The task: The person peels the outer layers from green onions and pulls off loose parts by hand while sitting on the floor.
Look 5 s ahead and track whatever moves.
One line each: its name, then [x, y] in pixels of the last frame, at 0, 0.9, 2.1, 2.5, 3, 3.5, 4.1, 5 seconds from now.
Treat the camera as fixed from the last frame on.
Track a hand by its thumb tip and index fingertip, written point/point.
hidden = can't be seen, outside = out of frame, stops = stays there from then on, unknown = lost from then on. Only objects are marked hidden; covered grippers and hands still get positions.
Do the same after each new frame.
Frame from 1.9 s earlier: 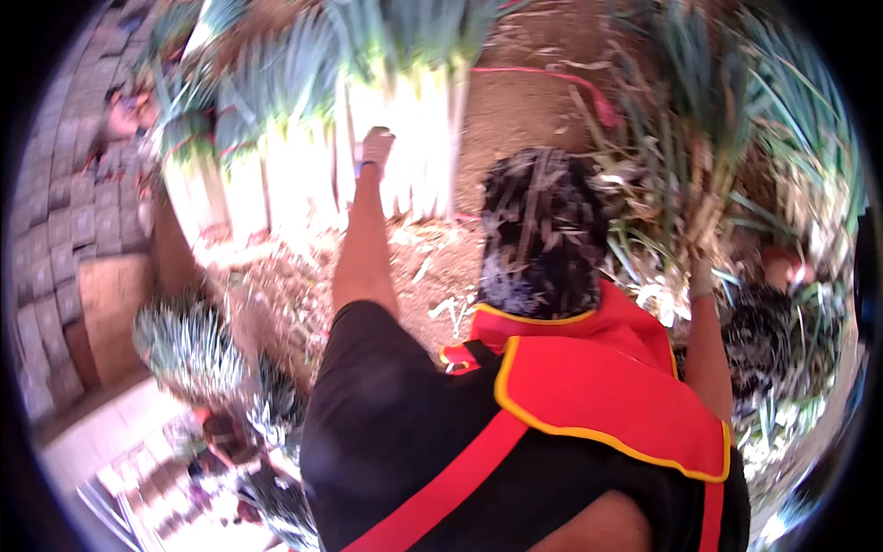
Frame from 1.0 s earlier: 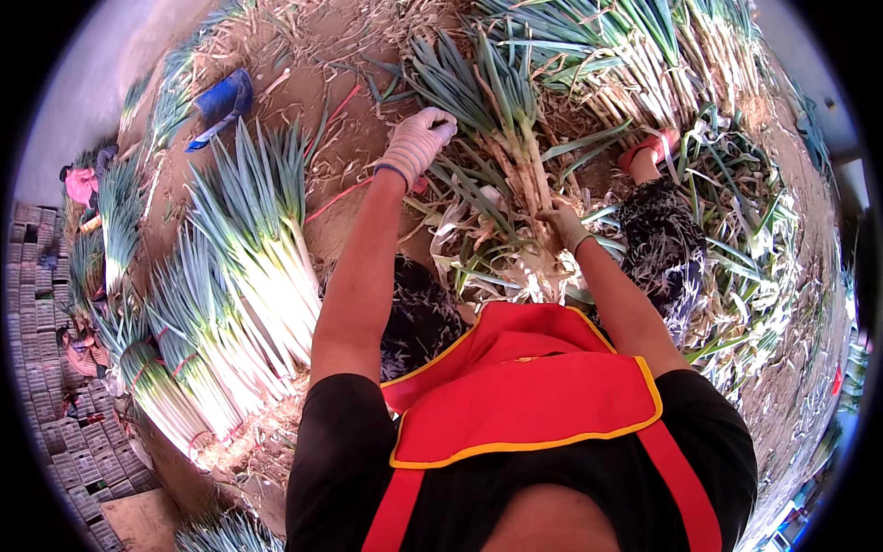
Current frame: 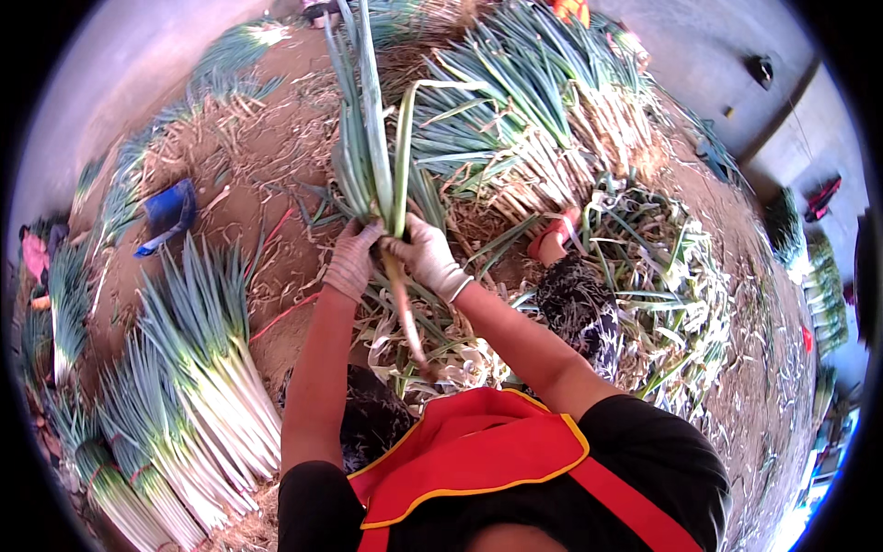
green onion with long white stalk: [385, 237] [349, 213] [326, 208] [301, 217] [286, 225] [289, 226] [288, 230] [307, 215]
left hand: [377, 217]/[379, 207] [342, 221]/[341, 207] [310, 211]/[335, 190] [279, 206]/[290, 197] [257, 210]/[279, 198] [251, 210]/[274, 196] [259, 215]/[279, 194] [290, 205]/[315, 182]
right hand: [385, 243]/[388, 228] [429, 306]/[429, 299] [401, 294]/[400, 301] [463, 366]/[470, 356] [395, 318]/[396, 305] [415, 306]/[414, 306] [359, 298]/[352, 301] [382, 289]/[383, 291]

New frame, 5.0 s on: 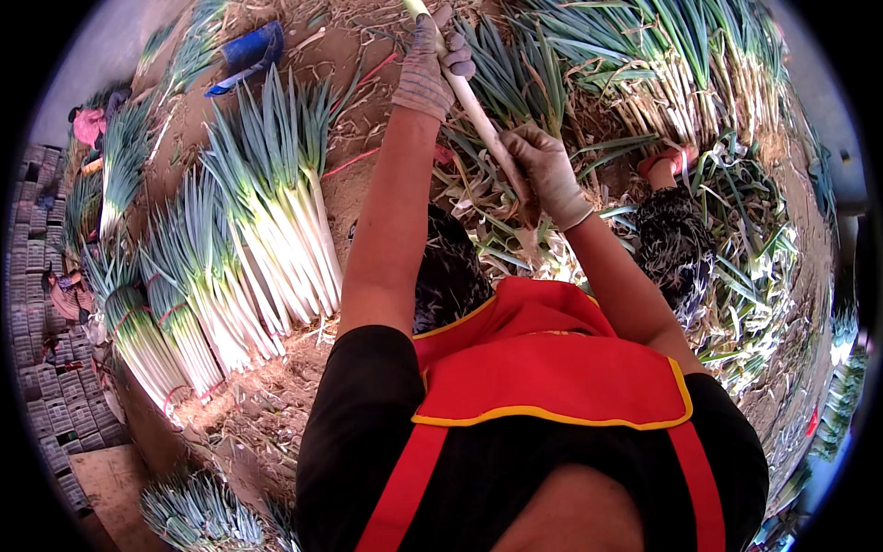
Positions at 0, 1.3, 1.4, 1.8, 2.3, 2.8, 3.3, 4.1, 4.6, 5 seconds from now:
green onion with long white stalk: [435, 39] [433, 35] [423, 37] [421, 36] [399, 40] [383, 56] [286, 52] hidden hidden hidden
left hand: [416, 24]/[449, 10] [407, 21]/[444, 8] [397, 21]/[436, 5] [391, 21]/[429, 3] [366, 25]/[403, 4] [371, 36]/[390, 40] [290, 36]/[296, 44] [274, 256]/[268, 259] [316, 279]/[302, 271] [313, 282]/[292, 276]
right hand: [505, 137]/[502, 141] [505, 130]/[497, 135] [515, 128]/[496, 140] [501, 149]/[490, 160] [544, 202]/[546, 199] [531, 196]/[518, 180] [571, 250]/[570, 253] [553, 259]/[557, 267] [551, 262]/[555, 267] [513, 264]/[516, 257]

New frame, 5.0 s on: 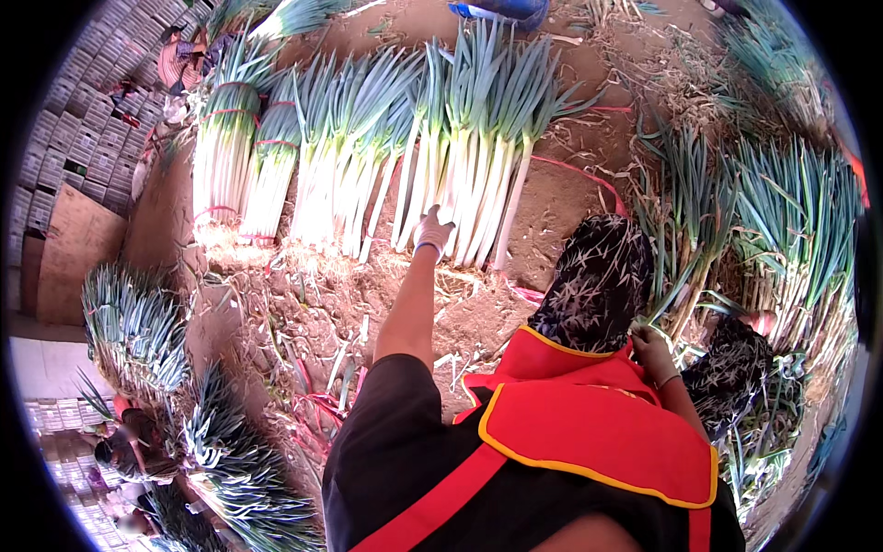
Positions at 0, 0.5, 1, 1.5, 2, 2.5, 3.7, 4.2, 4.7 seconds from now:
green onion with splayed leaves: hidden hidden [718, 268] [698, 258] [744, 249] [761, 203] [724, 180] [743, 184] [778, 154]
left hand: [448, 226]/[432, 207] [488, 203]/[478, 188] [733, 184]/[732, 178] [712, 185]/[709, 181] [711, 195]/[705, 187] [751, 180]/[755, 192] [716, 158]/[723, 157] [738, 174]/[743, 188] [737, 220]/[732, 219]
right hand: [632, 337]/[633, 333] [630, 348]/[637, 334] [664, 325]/[668, 315] [665, 316]/[675, 312] [726, 296]/[717, 299] [735, 304]/[724, 300] [716, 271]/[693, 270] [736, 278]/[717, 284] [757, 251]/[741, 250]

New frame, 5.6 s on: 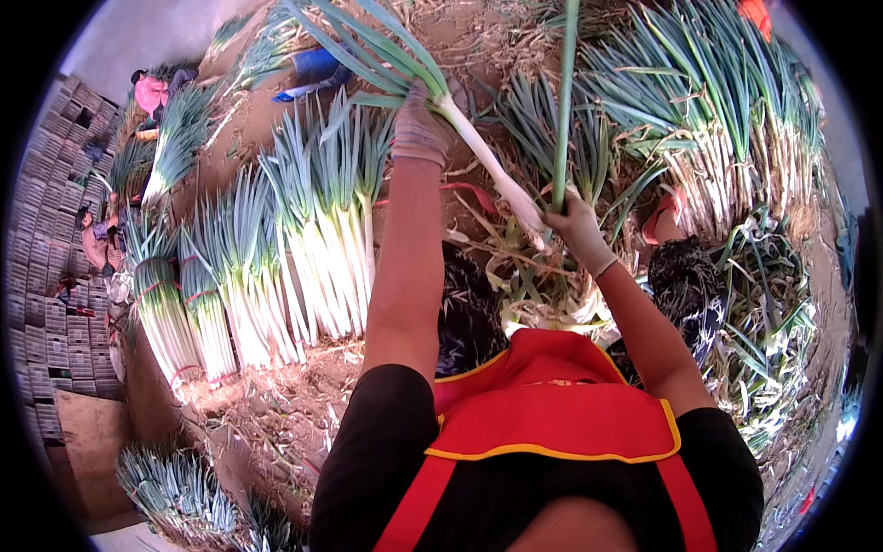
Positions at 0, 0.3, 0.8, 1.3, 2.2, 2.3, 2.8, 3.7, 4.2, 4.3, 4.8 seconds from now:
green onion with splayed leaves: [450, 110] [439, 116] [448, 106] [465, 110] [525, 45] [526, 43] [549, 40] [553, 44] [512, 38] [511, 29] [558, 53]
left hand: [415, 78]/[433, 74] [397, 78]/[422, 75] [413, 75]/[440, 79] [462, 83]/[473, 93] [514, 64]/[542, 56] [515, 63]/[542, 56] [540, 54]/[562, 66] [536, 62]/[561, 55] [488, 56]/[508, 55] [494, 57]/[511, 56] [539, 79]/[548, 78]
right hand: [546, 215]/[552, 205] [574, 270]/[580, 257] [545, 260]/[529, 257] [538, 239]/[533, 221] [566, 183]/[563, 175] [569, 181]/[566, 177] [587, 196]/[571, 187] [588, 180]/[567, 183] [550, 276]/[549, 266] [567, 254]/[569, 243] [566, 227]/[567, 222]

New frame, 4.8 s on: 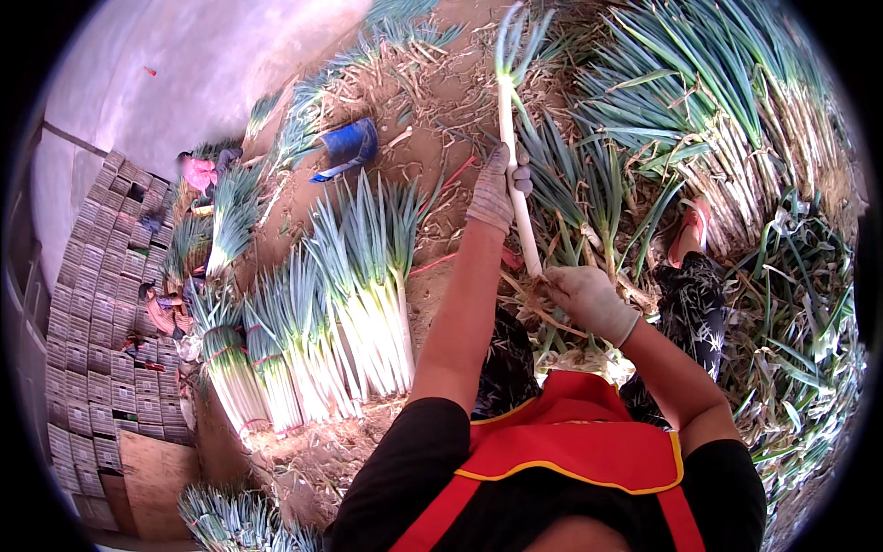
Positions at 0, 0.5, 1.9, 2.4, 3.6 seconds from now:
green onion with splayed leaves: [506, 117] [487, 125] [367, 262] [302, 296] [363, 315]
left hand: [501, 146]/[513, 141] [479, 148]/[494, 141] [364, 317]/[383, 306] [320, 320]/[307, 308] [375, 336]/[366, 328]
right hand: [543, 292]/[549, 284] [596, 278]/[595, 267] [634, 175]/[633, 187] [615, 213]/[617, 220] [632, 235]/[633, 236]

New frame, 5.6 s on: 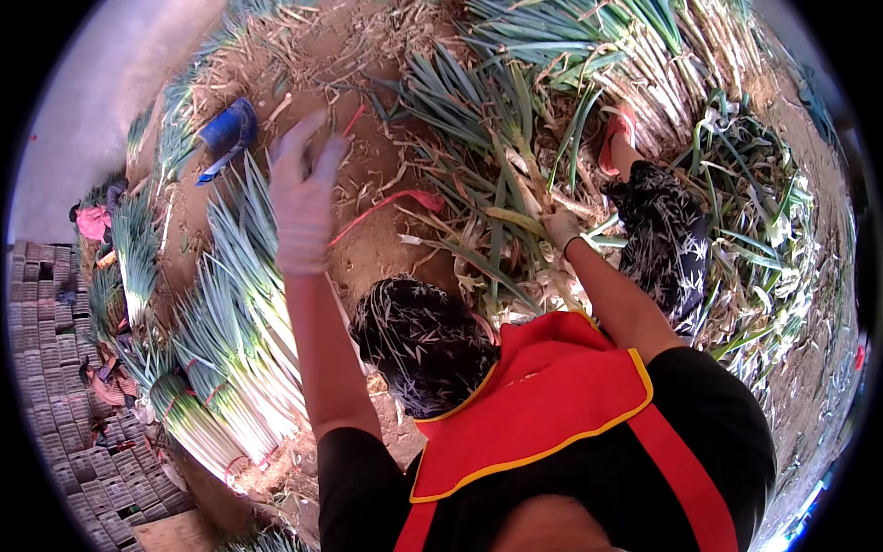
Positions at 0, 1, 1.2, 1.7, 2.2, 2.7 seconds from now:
green onion with thick upright leaves: [526, 155] [455, 101] [444, 108] [391, 108] [390, 104] [411, 95]
left hand: [349, 134]/[331, 108] [437, 96]/[444, 79] [439, 95]/[440, 82] [370, 92]/[383, 87] [362, 89]/[381, 80] [409, 91]/[411, 77]
right hand: [549, 219]/[554, 213] [456, 114]/[458, 96] [452, 116]/[452, 95] [526, 214]/[536, 205] [466, 184]/[462, 173] [506, 212]/[507, 205]

